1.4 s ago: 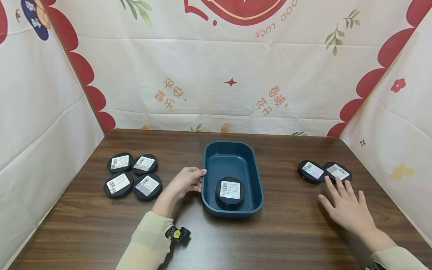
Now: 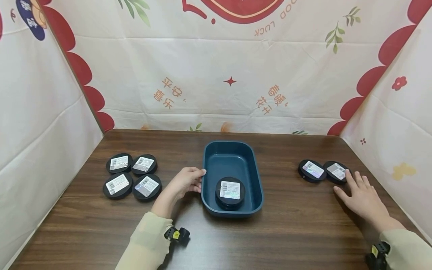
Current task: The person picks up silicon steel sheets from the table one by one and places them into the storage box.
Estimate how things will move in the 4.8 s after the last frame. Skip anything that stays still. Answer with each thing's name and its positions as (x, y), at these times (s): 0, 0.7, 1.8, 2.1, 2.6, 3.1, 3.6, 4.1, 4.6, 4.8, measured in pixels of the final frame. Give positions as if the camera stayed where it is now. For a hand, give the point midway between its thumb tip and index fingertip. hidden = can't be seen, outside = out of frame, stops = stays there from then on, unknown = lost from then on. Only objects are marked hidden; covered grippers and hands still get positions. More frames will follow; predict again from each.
black round disc with white label: (336, 171) (336, 171) (337, 171) (338, 173) (339, 176) (343, 177) (345, 172) (340, 171) (329, 171) (325, 171)
right hand: (348, 177) (345, 170) (348, 169) (348, 171) (346, 176) (351, 176) (352, 171) (345, 169) (335, 169) (331, 169)

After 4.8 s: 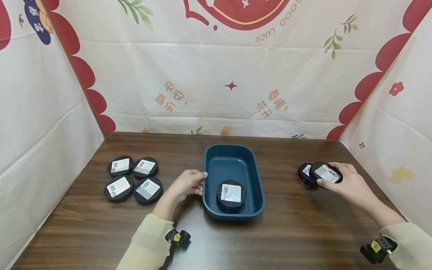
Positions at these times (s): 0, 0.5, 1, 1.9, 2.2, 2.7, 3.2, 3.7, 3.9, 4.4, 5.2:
black round disc with white label: (325, 174) (321, 175) (312, 175) (302, 176) (296, 177) (284, 177) (275, 177) (263, 179) (258, 180) (248, 182) (238, 184)
right hand: (331, 172) (325, 173) (317, 173) (306, 175) (300, 175) (289, 175) (279, 175) (266, 177) (262, 179) (252, 181) (242, 182)

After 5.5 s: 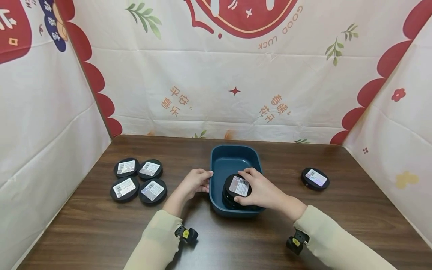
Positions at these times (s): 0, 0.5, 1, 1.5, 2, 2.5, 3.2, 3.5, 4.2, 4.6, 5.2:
right hand: (243, 185) (242, 186) (242, 186) (241, 187) (242, 187) (242, 187) (245, 186) (250, 185) (266, 184) (273, 183) (283, 183)

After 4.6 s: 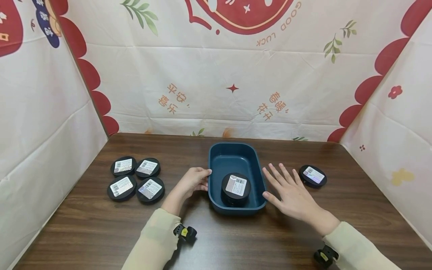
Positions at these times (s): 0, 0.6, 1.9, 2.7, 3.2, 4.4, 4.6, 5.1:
right hand: (271, 181) (281, 181) (306, 176) (317, 175) (319, 173) (323, 171) (321, 172) (319, 172)

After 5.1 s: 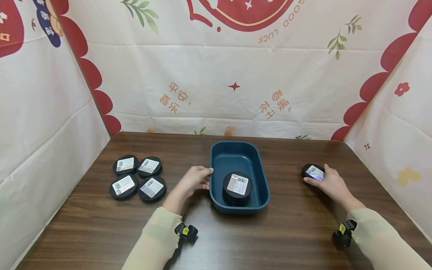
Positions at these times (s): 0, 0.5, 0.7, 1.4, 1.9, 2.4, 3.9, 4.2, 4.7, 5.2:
black round disc with holographic label: (315, 174) (315, 174) (315, 174) (314, 176) (314, 175) (313, 176) (295, 166) (289, 165) (276, 167) (260, 169)
right hand: (322, 171) (322, 173) (321, 174) (320, 177) (321, 177) (319, 176) (299, 164) (294, 165) (280, 166) (265, 168)

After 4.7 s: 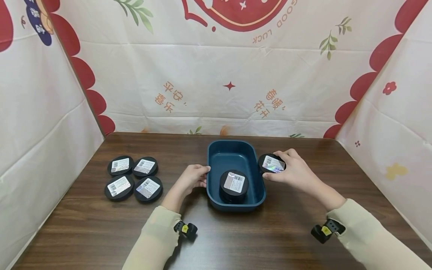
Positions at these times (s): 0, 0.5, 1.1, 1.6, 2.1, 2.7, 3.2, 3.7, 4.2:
black round disc with holographic label: (272, 165) (256, 167) (244, 169) (237, 173) (234, 176) stops
right hand: (276, 164) (261, 166) (249, 168) (241, 173) (238, 176) stops

